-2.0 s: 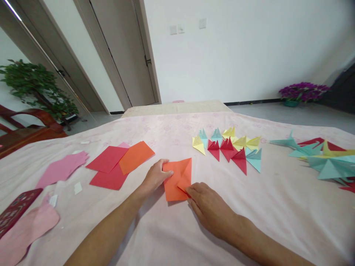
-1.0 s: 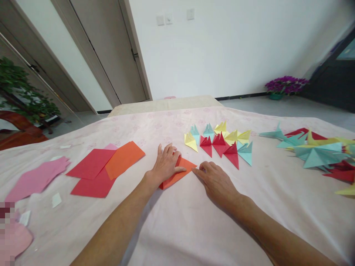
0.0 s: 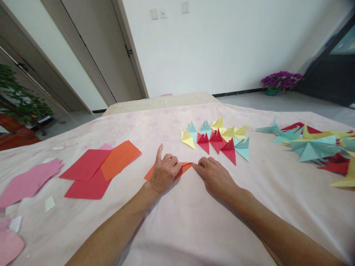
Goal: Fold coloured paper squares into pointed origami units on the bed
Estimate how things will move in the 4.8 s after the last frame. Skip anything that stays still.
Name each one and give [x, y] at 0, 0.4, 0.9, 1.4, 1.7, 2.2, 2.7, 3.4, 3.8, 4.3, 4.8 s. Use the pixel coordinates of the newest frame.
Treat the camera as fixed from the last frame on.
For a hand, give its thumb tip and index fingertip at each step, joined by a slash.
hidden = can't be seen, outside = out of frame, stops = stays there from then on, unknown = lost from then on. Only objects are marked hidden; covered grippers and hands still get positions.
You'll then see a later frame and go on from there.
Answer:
left hand: [179, 164]/[181, 165] [179, 166]/[179, 168] [178, 166]/[180, 166] [180, 167]/[183, 167] [175, 167]/[179, 167] [167, 168]/[172, 168] [164, 167]/[170, 164] [163, 162]/[165, 163] [162, 167]/[166, 166] [158, 165]/[166, 160] [167, 166]/[167, 159]

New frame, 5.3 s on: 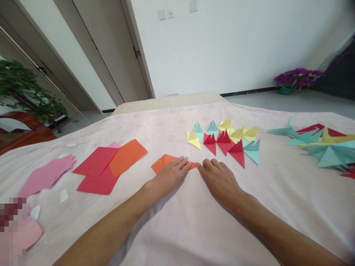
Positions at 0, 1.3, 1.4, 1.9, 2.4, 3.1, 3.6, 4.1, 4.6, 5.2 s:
folded orange paper: [172, 165] [169, 165] [169, 165] [172, 166] [173, 167] [188, 183] [193, 184] [195, 185] [196, 187] [191, 189]
left hand: [183, 171]/[193, 165] [181, 170]/[181, 157] [180, 170]/[180, 157] [164, 166]/[161, 155] [162, 168]/[161, 165] [191, 205]/[197, 200] [189, 188]/[194, 182] [189, 186]/[186, 169] [189, 185]/[185, 166] [182, 172]/[183, 161]
right hand: [208, 173]/[200, 168] [185, 177]/[184, 163] [185, 178]/[184, 163] [195, 176]/[195, 160] [197, 174]/[197, 161] [201, 180]/[195, 162] [200, 165]/[203, 173] [212, 179]/[207, 164] [207, 175]/[202, 167] [206, 184]/[190, 169]

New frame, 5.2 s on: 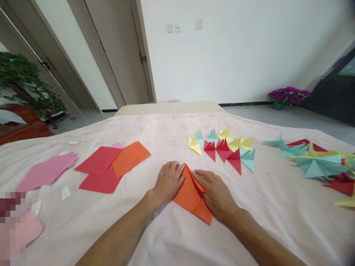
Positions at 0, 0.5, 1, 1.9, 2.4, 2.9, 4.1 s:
left hand: [184, 176]/[185, 165] [182, 173]/[185, 165] [182, 172]/[186, 163] [181, 170]/[186, 165] [180, 166]/[184, 163] [184, 174]/[180, 159] [182, 169]/[181, 157]
right hand: [207, 188]/[192, 173] [205, 192]/[188, 176] [205, 192]/[188, 177] [210, 187]/[196, 176] [208, 189]/[196, 179] [208, 186]/[197, 177] [207, 188]/[194, 176]

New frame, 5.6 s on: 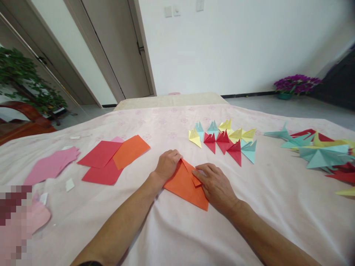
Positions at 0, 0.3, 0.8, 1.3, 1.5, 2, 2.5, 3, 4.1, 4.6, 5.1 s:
folded orange paper: [186, 185] [186, 185] [187, 186] [189, 187] [186, 185] [185, 181] [188, 172] [185, 166] [186, 173] stops
left hand: [180, 158]/[181, 160] [178, 161]/[182, 161] [184, 163]/[183, 164] [188, 162]/[180, 151] [186, 158]/[180, 147] [171, 148]/[174, 141] [172, 170]/[181, 162] [184, 162]/[184, 154] [184, 155]/[190, 152] [183, 160]/[189, 159] [187, 160]/[190, 159]
right hand: [200, 179]/[191, 172] [203, 180]/[191, 172] [201, 183]/[190, 175] [194, 197]/[192, 178] [194, 199]/[195, 181] [196, 201]/[200, 191] [206, 184]/[199, 171] [188, 185]/[185, 185] [205, 173]/[199, 171] [209, 172]/[202, 168] [210, 170]/[202, 165]

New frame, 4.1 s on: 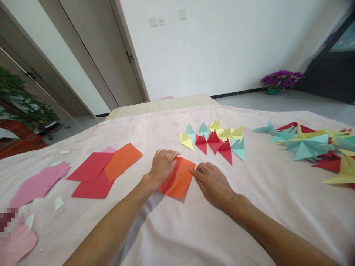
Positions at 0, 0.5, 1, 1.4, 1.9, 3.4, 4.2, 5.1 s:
folded orange paper: [177, 177] [178, 178] [178, 177] [177, 177] [174, 176] [170, 170] [171, 170] [174, 177]
left hand: [175, 159]/[180, 155] [174, 165]/[180, 163] [178, 164]/[182, 163] [177, 166]/[180, 165] [180, 165]/[183, 162] [184, 182]/[186, 177] [181, 173]/[183, 169] [181, 165]/[184, 165]
right hand: [196, 175]/[191, 174] [201, 174]/[193, 170] [201, 171]/[194, 167] [203, 173]/[196, 172] [200, 175]/[189, 169] [203, 174]/[192, 167] [200, 178]/[188, 172] [204, 175]/[195, 170]

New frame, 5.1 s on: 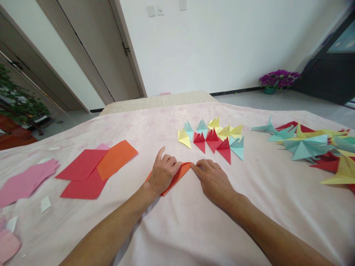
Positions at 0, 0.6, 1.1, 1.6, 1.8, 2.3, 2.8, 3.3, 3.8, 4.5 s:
left hand: [178, 164]/[181, 164] [179, 168]/[180, 168] [180, 169]/[182, 169] [167, 168]/[173, 166] [167, 169]/[173, 166] [163, 173]/[171, 170] [181, 170]/[172, 170] [174, 173]/[181, 165] [180, 180]/[180, 166] [169, 184]/[165, 164]
right hand: [202, 174]/[192, 169] [204, 174]/[192, 169] [202, 171]/[191, 161] [202, 172]/[191, 164] [202, 172]/[191, 163] [203, 173]/[191, 163] [202, 173]/[191, 164] [202, 172]/[191, 163] [199, 171]/[192, 163] [182, 185]/[179, 167]

